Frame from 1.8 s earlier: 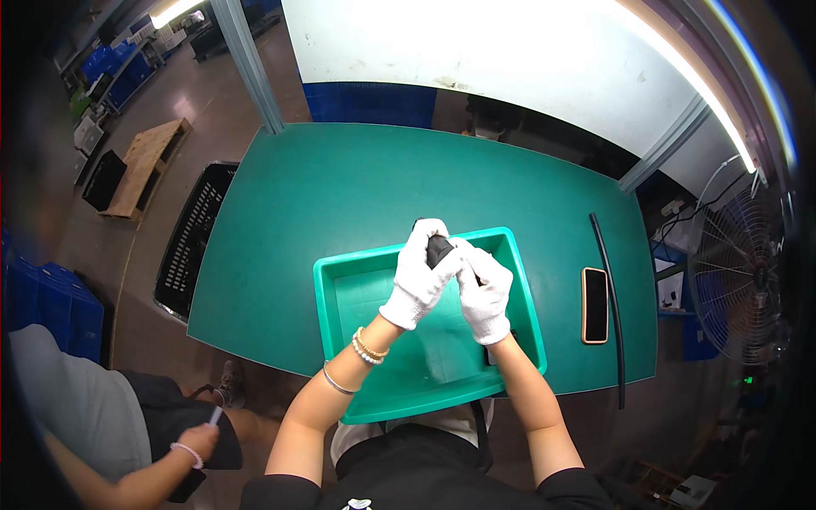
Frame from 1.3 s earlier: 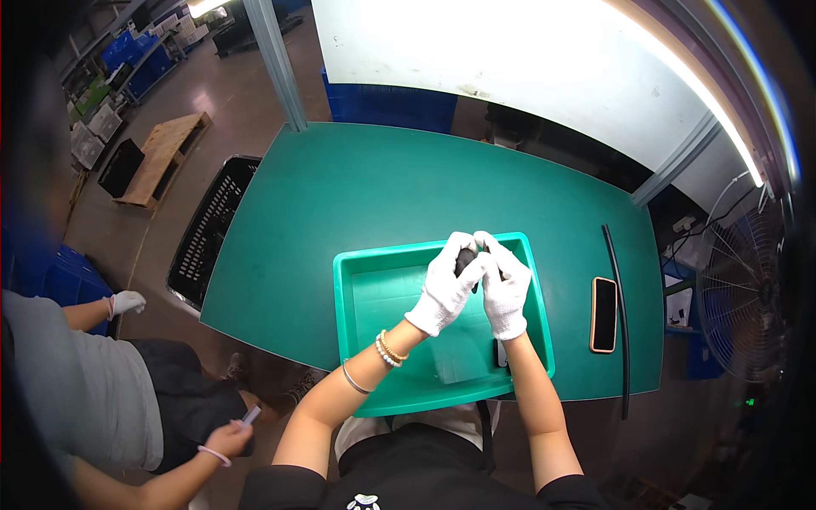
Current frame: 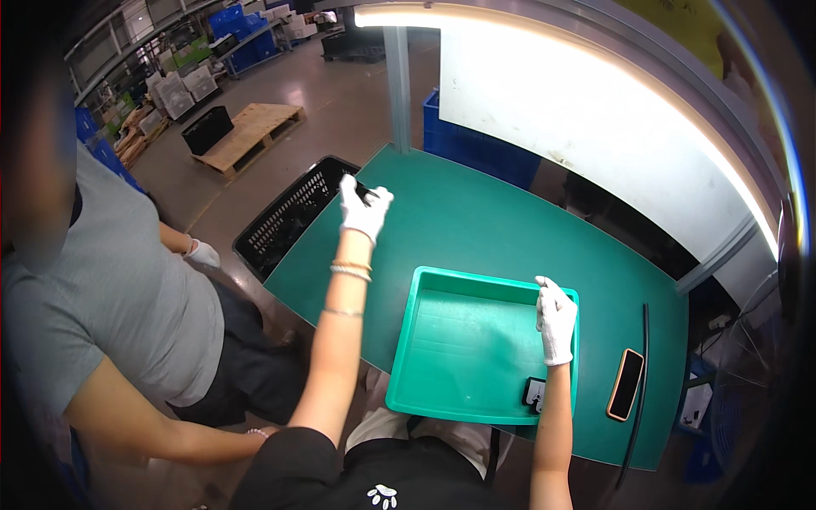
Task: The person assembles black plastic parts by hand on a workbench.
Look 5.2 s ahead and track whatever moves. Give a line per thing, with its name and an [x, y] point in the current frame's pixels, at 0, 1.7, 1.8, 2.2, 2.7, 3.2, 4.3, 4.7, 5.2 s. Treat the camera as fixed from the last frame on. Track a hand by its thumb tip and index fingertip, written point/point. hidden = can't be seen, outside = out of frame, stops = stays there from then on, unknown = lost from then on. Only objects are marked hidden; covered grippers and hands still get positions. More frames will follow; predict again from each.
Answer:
black plastic part: [534, 393] [514, 303] [518, 301] [517, 296] [517, 290] [516, 285] [508, 285] [504, 286] [503, 289]
red and black trimming knife: [556, 306] [555, 291] [562, 291] [526, 334] [536, 335] [521, 335] [528, 317] [567, 336] hidden
left hand: [360, 181]/[373, 188] [523, 282]/[528, 280] [523, 281]/[525, 276] [517, 273]/[520, 273] [536, 279]/[538, 272] [526, 287]/[524, 268] [520, 299]/[516, 269] [514, 302]/[513, 278] [516, 302]/[512, 282]
right hand: [546, 292]/[540, 283] [538, 292]/[541, 272] [542, 287]/[545, 269] [519, 278]/[515, 275] [532, 286]/[532, 277] [523, 283]/[517, 275] [517, 304]/[518, 285] stops

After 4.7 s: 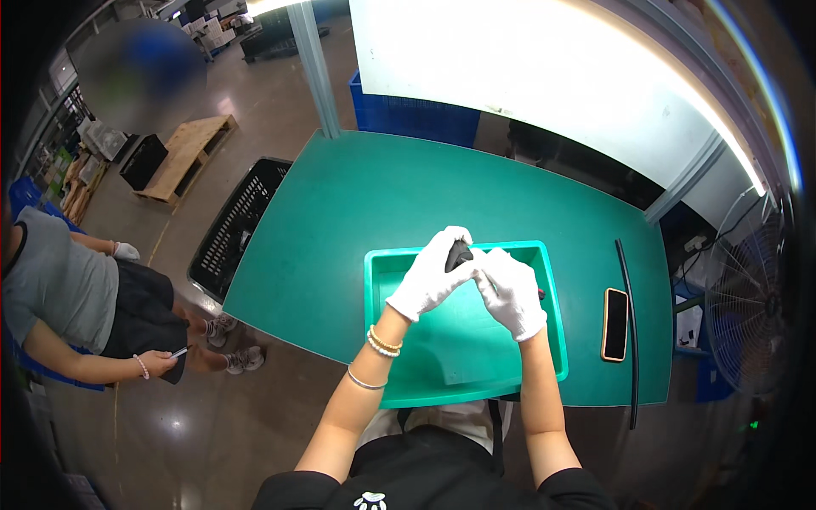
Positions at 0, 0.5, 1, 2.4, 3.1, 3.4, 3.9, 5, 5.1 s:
red and black trimming knife: [539, 293] hidden hidden [497, 331] hidden hidden hidden outside outside
left hand: [472, 269]/[465, 243] [475, 268]/[465, 247] [483, 258]/[478, 244] [276, 251]/[272, 248] [278, 344]/[277, 330] [277, 326]/[272, 318] [270, 416]/[273, 406] [367, 444]/[366, 432] [378, 442]/[376, 431]
right hand: [474, 274]/[474, 255] [471, 274]/[471, 257] [491, 274]/[484, 261] [481, 341]/[486, 343] [429, 334]/[442, 328] [427, 323]/[430, 320] [460, 347]/[466, 326] outside outside

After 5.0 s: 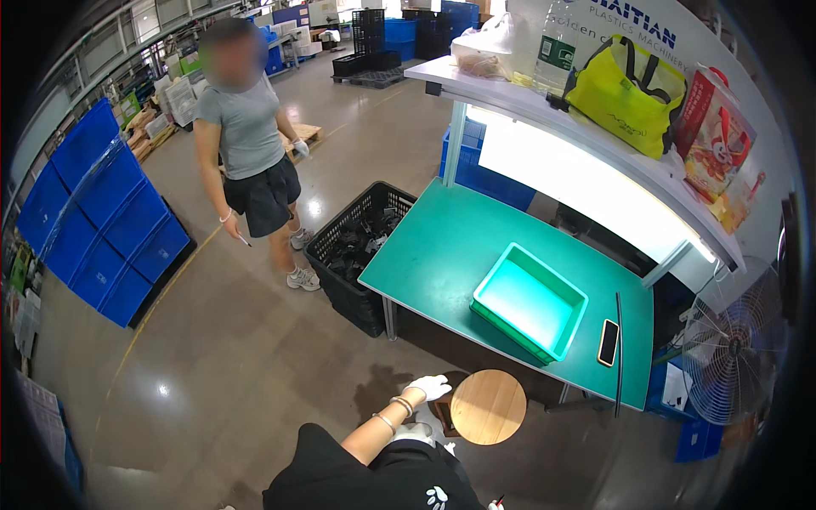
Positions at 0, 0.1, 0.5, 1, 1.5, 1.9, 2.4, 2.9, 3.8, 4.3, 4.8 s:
red and black trimming knife: [498, 502] [503, 501] [509, 486] [519, 463] [501, 460] [501, 462] [477, 423] [501, 423] [362, 289] [355, 95] [373, 173]
left hand: [450, 388]/[445, 385] [459, 387]/[453, 384] [429, 405]/[425, 403] [369, 430]/[363, 434] [387, 399]/[382, 400] [378, 418]/[372, 421] [389, 408]/[385, 414] [350, 379]/[352, 379] [267, 339]/[270, 340] [256, 318]/[257, 317] [255, 308]/[254, 310]
right hand: [493, 504]/[490, 507] outside [505, 477]/[504, 480] [520, 459]/[522, 463] [490, 465]/[490, 468] [486, 459]/[484, 460] [486, 437]/[480, 433] [499, 435]/[495, 436] [359, 294]/[363, 287] [357, 107]/[364, 80] [381, 177]/[386, 175]

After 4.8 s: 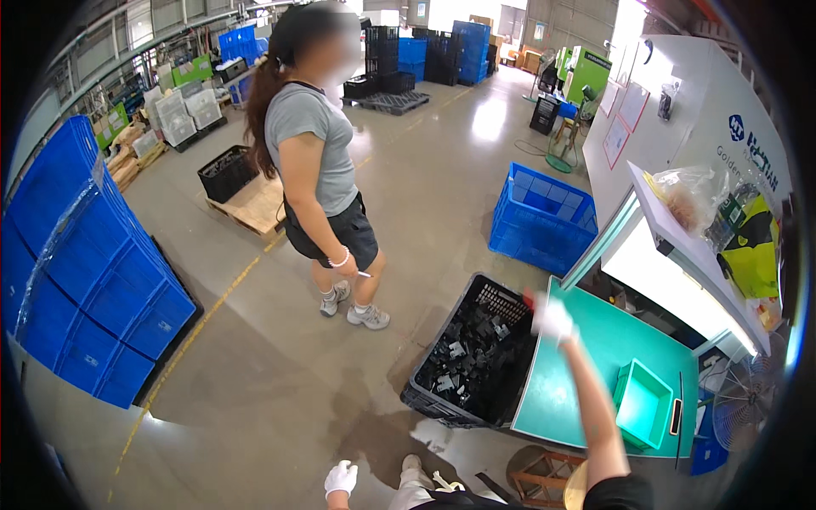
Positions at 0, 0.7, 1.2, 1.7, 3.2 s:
red and black trimming knife: [532, 302] outside outside [556, 492] [558, 432]
left hand: [361, 463]/[354, 460] [497, 474]/[490, 465] [517, 501]/[509, 494] [472, 476]/[478, 474] [367, 484]/[369, 484]
right hand: [549, 314]/[550, 308] outside outside [563, 482]/[564, 481] [558, 444]/[556, 442]

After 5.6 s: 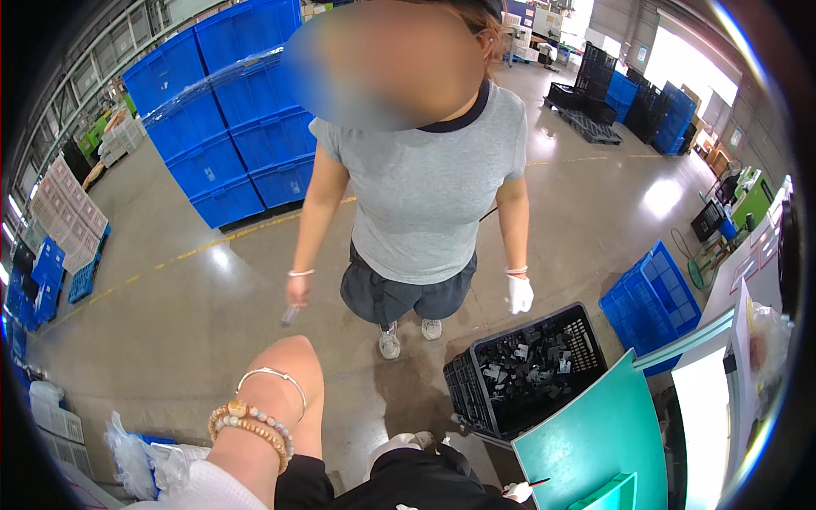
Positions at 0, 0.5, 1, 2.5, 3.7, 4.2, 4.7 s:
red and black trimming knife: [537, 483] [537, 487] [534, 487] [531, 490] [524, 489] stops
right hand: [532, 485]/[530, 483] [536, 485]/[535, 484] [522, 488]/[521, 487] [522, 488]/[520, 485] [511, 488]/[511, 486] [506, 489]/[504, 487] [507, 486]/[504, 485]

